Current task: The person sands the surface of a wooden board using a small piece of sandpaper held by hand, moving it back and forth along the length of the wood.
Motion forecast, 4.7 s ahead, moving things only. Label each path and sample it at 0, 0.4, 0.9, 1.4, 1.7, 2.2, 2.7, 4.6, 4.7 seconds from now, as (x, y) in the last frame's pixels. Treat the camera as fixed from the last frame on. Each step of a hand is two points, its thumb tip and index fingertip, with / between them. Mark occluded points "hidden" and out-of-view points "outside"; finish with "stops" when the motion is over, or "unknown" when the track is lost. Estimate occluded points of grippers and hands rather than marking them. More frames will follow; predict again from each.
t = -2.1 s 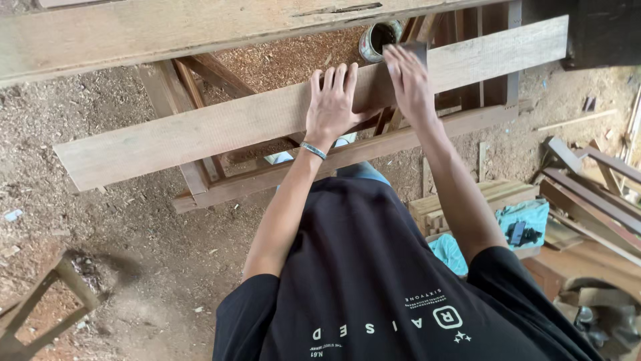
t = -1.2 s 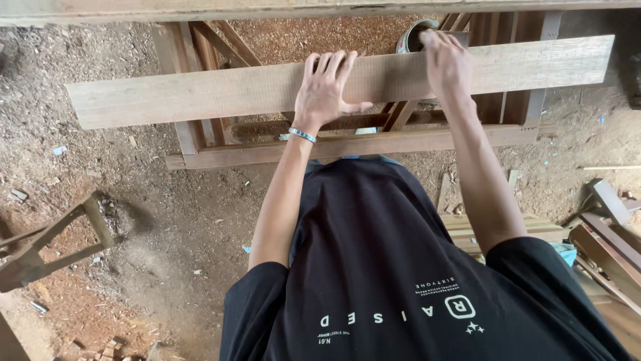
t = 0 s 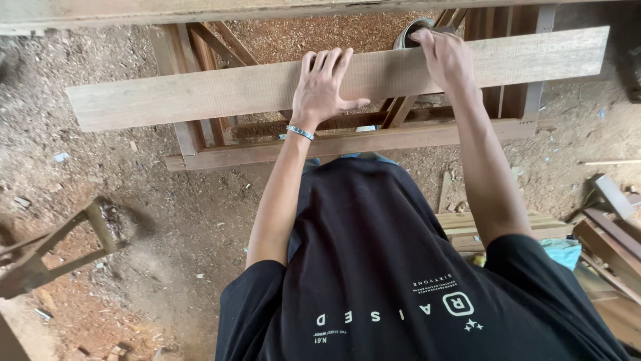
dark sandpaper piece: (443, 35) (427, 52) (436, 43) (425, 43) (437, 82) (387, 98) (310, 93) (389, 73) (375, 83)
long pale wooden board: (339, 79) (365, 77) (418, 72) (431, 81) (459, 96) (459, 96) (439, 96) hidden hidden
left hand: (369, 106)/(346, 46) (364, 105)/(342, 49) (371, 102)/(343, 48) (374, 106)/(348, 48) (408, 122)/(396, 69) (371, 119)/(391, 97) (332, 108)/(315, 86) (402, 86)/(396, 63) (391, 96)/(387, 76)
right hand: (422, 33)/(426, 43) (406, 69)/(405, 48) (409, 60)/(407, 40) (396, 54)/(395, 39) (425, 101)/(413, 90) (506, 61)/(484, 67) (519, 46)/(504, 49) unknown

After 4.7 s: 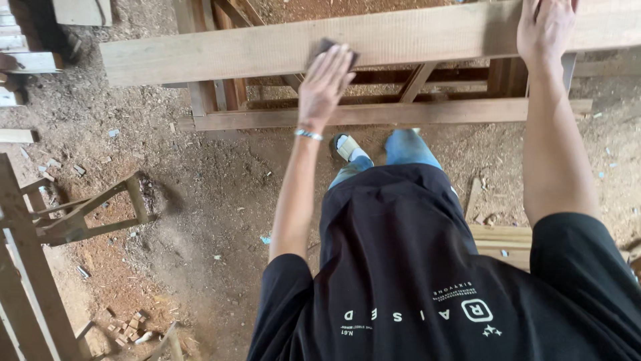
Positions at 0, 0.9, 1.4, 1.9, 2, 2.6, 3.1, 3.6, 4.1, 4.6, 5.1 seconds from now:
dark sandpaper piece: (334, 55) (290, 47) (267, 51) (282, 62) (270, 57) (283, 66) (295, 63) (315, 65) (312, 74) (325, 72) (314, 75)
long pale wooden board: hidden (367, 51) (350, 30) (325, 35) (322, 39) (311, 43) (302, 45) (307, 39) (302, 38) stops
left hand: (350, 70)/(346, 49) (307, 53)/(301, 43) (290, 54)/(280, 41) (304, 67)/(298, 51) (299, 54)/(288, 41) (305, 71)/(292, 57) (311, 70)/(299, 58) (321, 72)/(316, 59) (323, 83)/(312, 67) (337, 82)/(323, 65) (329, 83)/(319, 69)

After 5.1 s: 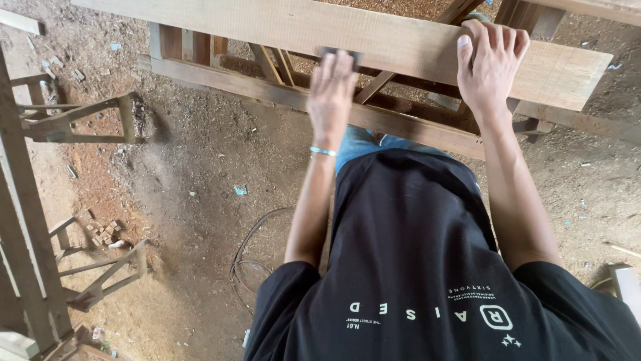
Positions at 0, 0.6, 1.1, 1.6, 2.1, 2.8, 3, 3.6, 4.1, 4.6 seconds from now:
dark sandpaper piece: (340, 59) (305, 47) (317, 43) (342, 37) (341, 37) (304, 31) (284, 13) (375, 27) (404, 30) (440, 37)
long pale wooden board: (343, 34) (345, 32) (346, 32) (339, 30) (336, 29) (347, 33) (353, 30) (363, 37) (376, 36) (394, 36)
left hand: (353, 73)/(347, 54) (328, 61)/(322, 42) (338, 58)/(335, 39) (355, 59)/(355, 37) (350, 49)/(344, 27) (317, 46)/(314, 29) (311, 18)/outside (395, 43)/(387, 20) (418, 46)/(420, 27) (455, 62)/(452, 36)
right hand: (471, 41)/(472, 28) (473, 40)/(473, 27) (474, 41)/(472, 27) (471, 38)/(470, 26) (467, 37)/(466, 22) (473, 37)/(472, 27) (476, 40)/(473, 30) (483, 38)/(479, 30) (496, 36)/(490, 28) (498, 42)/(494, 36)

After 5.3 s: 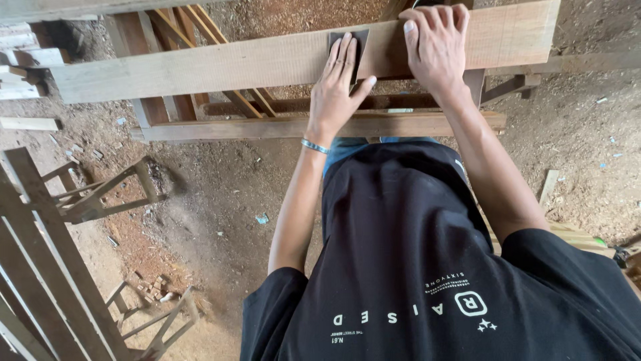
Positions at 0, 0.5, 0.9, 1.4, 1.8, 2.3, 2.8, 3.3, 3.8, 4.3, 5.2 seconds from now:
dark sandpaper piece: (348, 52) (380, 71) (395, 59) (454, 26) (428, 26) (420, 30) (434, 39) (428, 33) (432, 32) (440, 35) (393, 30)
long pale wooden board: (309, 58) (307, 51) (307, 51) (317, 27) (314, 35) (306, 42) (301, 41) (306, 46) (296, 43) (296, 43) (279, 45)
left hand: (372, 76)/(352, 38) (370, 96)/(375, 76) (377, 64)/(387, 68) (378, 55)/outside (375, 61)/outside (373, 63)/outside (377, 61)/outside (375, 66)/outside (336, 71)/(355, 49) (389, 253)/(400, 225) (332, 66)/outside
right hand: (415, 22)/(409, 16) (402, 70)/(397, 46) (406, 63)/(400, 57) (436, 49)/(454, 16) (414, 42)/(422, 14) (410, 36)/(418, 19) (419, 52)/(435, 24) (403, 50)/(424, 25) (409, 48)/(428, 20) (418, 47)/(438, 20) (373, 43)/(390, 16)

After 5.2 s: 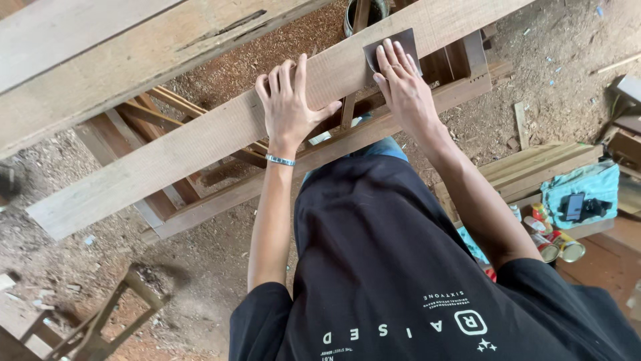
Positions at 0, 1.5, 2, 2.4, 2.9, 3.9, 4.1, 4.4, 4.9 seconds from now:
dark sandpaper piece: (392, 54) (394, 29) (392, 57) (388, 42) (381, 29) (370, 69) (400, 37) (384, 64) (421, 34)
long pale wooden board: (285, 102) (265, 113) (262, 113) (265, 109) (263, 110) stops
left hand: (344, 104)/(300, 54) (331, 110)/(290, 60) stops
right hand: (376, 71)/(383, 42) (381, 52)/(387, 27) (378, 81)/(384, 47) (372, 64)/(379, 32) (370, 54)/(372, 30) (369, 85)/(368, 61) (384, 52)/(380, 30) (383, 74)/(376, 51) (408, 41)/(418, 17)

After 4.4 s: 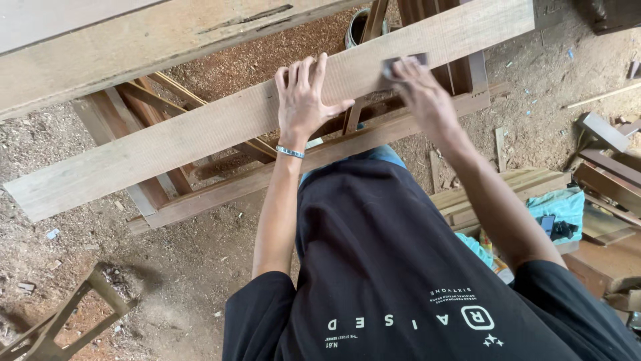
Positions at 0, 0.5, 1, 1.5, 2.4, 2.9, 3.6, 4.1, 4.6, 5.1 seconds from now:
dark sandpaper piece: (404, 67) (440, 43) (449, 30) (429, 38) (374, 78) (383, 69) (447, 49) (449, 52) (441, 55) (472, 59)
long pale wooden board: (284, 101) (285, 103) (288, 103) (289, 102) (289, 101) (298, 96) (306, 95) (311, 97) (297, 98) (278, 115)
left hand: (353, 104)/(320, 53) (353, 106)/(319, 55) (354, 108)/(320, 58) (353, 108)/(319, 57) (334, 113)/(319, 53) (337, 112)/(322, 53) (344, 112)/(324, 56) (339, 90)/(315, 63) (286, 64)/(284, 86) (277, 77)/(274, 98)
right hand: (402, 77)/(397, 55) (427, 49)/(438, 28) (428, 42)/(438, 24) (418, 53)/(429, 33) (383, 83)/(386, 62) (379, 84)/(382, 62) (434, 57)/(440, 39) (437, 65)/(443, 44) (435, 69)/(440, 44) (456, 75)/(459, 53)

